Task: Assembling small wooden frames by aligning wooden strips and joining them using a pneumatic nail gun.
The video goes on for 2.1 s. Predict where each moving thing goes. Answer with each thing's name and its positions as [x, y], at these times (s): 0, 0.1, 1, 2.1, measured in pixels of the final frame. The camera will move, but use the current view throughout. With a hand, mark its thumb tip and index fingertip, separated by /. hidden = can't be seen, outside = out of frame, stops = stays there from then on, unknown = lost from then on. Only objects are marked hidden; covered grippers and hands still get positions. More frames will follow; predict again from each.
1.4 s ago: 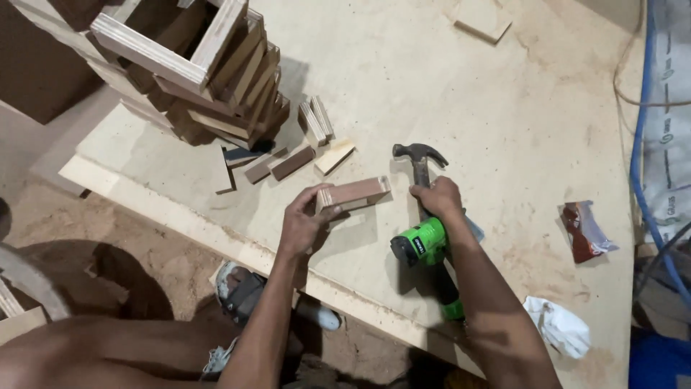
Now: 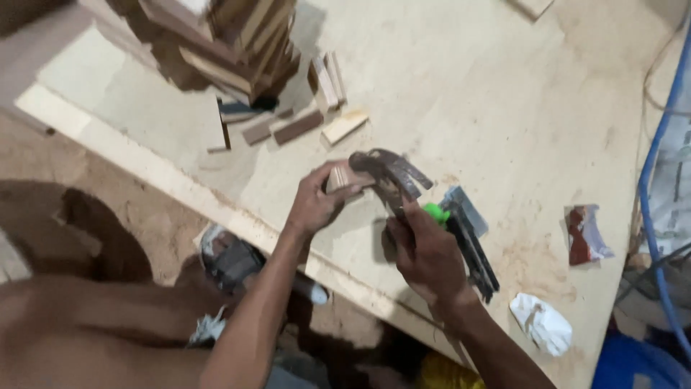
claw hammer: [395, 192] [385, 198] [366, 176] [454, 175]
left hand: [363, 187]/[357, 164] [361, 189]/[356, 162] [346, 217]/[316, 186] [350, 222]/[327, 148]
right hand: [392, 225]/[396, 195] [382, 229]/[385, 210] [366, 205]/[355, 184] [445, 202]/[454, 168]

